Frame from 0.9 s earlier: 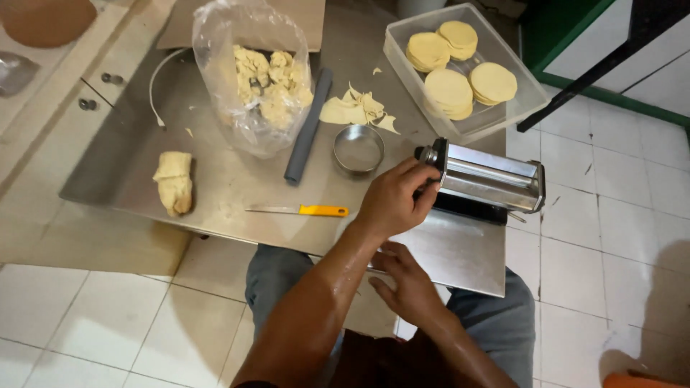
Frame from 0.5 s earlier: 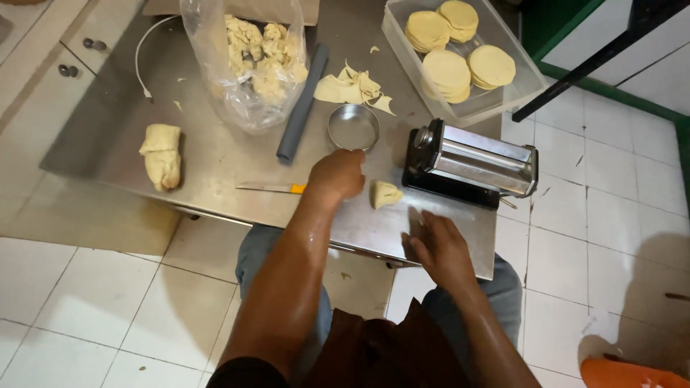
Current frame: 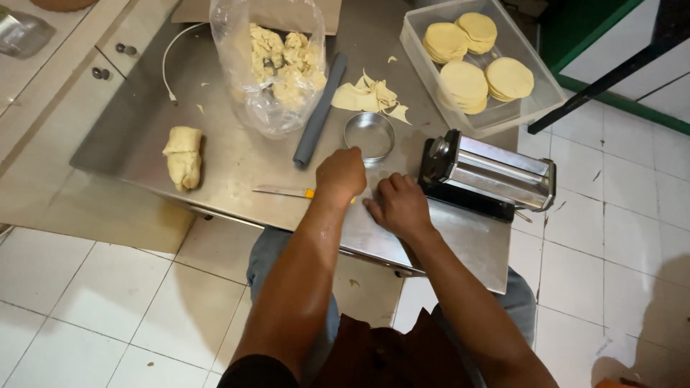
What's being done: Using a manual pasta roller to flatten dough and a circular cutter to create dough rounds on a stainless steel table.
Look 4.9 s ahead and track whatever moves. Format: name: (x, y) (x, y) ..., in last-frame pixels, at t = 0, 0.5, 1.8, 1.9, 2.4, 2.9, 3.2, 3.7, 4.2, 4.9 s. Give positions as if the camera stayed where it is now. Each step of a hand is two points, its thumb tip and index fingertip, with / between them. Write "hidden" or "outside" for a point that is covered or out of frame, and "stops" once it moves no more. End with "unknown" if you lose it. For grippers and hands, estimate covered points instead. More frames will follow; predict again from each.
gray rolling pin: (320, 110) (320, 110) (321, 110) (323, 108) (331, 118) (384, 94) (348, 175) (365, 198) (373, 204) (366, 231)
small dough piece: (385, 198) (370, 194) (355, 199) (354, 200) (354, 200) (348, 201) (351, 206) (351, 206) (353, 206) (357, 210)
orange-handled knife: (304, 193) (295, 190) (227, 149) stops
round metal cutter: (369, 137) (369, 137) (369, 137) (369, 137) (412, 109) stops
left hand: (356, 175)/(357, 167) (338, 188)/(345, 189) (310, 155)/(302, 131) (312, 153)/(305, 124) (314, 156)/(306, 144) (317, 146)/(311, 133) (287, 186)/(291, 170) (338, 190)/(314, 178) (349, 140)/(338, 117) (346, 220)/(334, 180)
right hand: (366, 202)/(381, 191) (364, 191)/(365, 171) (335, 208)/(342, 185) (349, 185)/(347, 158) (395, 148)/(395, 114) (345, 209)/(356, 191) (416, 202)/(428, 189) (387, 222)/(409, 214) (393, 202)/(407, 183) (375, 244)/(385, 219)

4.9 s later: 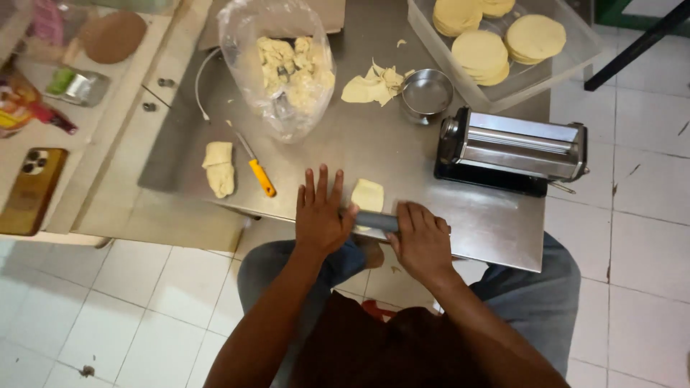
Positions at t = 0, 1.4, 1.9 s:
gray rolling pin: (376, 221) (371, 186) (378, 203)
left hand: (357, 212)/(342, 175) (350, 171)/(333, 139) (356, 182)/(335, 150)
right hand: (389, 233)/(398, 208) (393, 175)/(404, 147) (395, 190)/(408, 167)

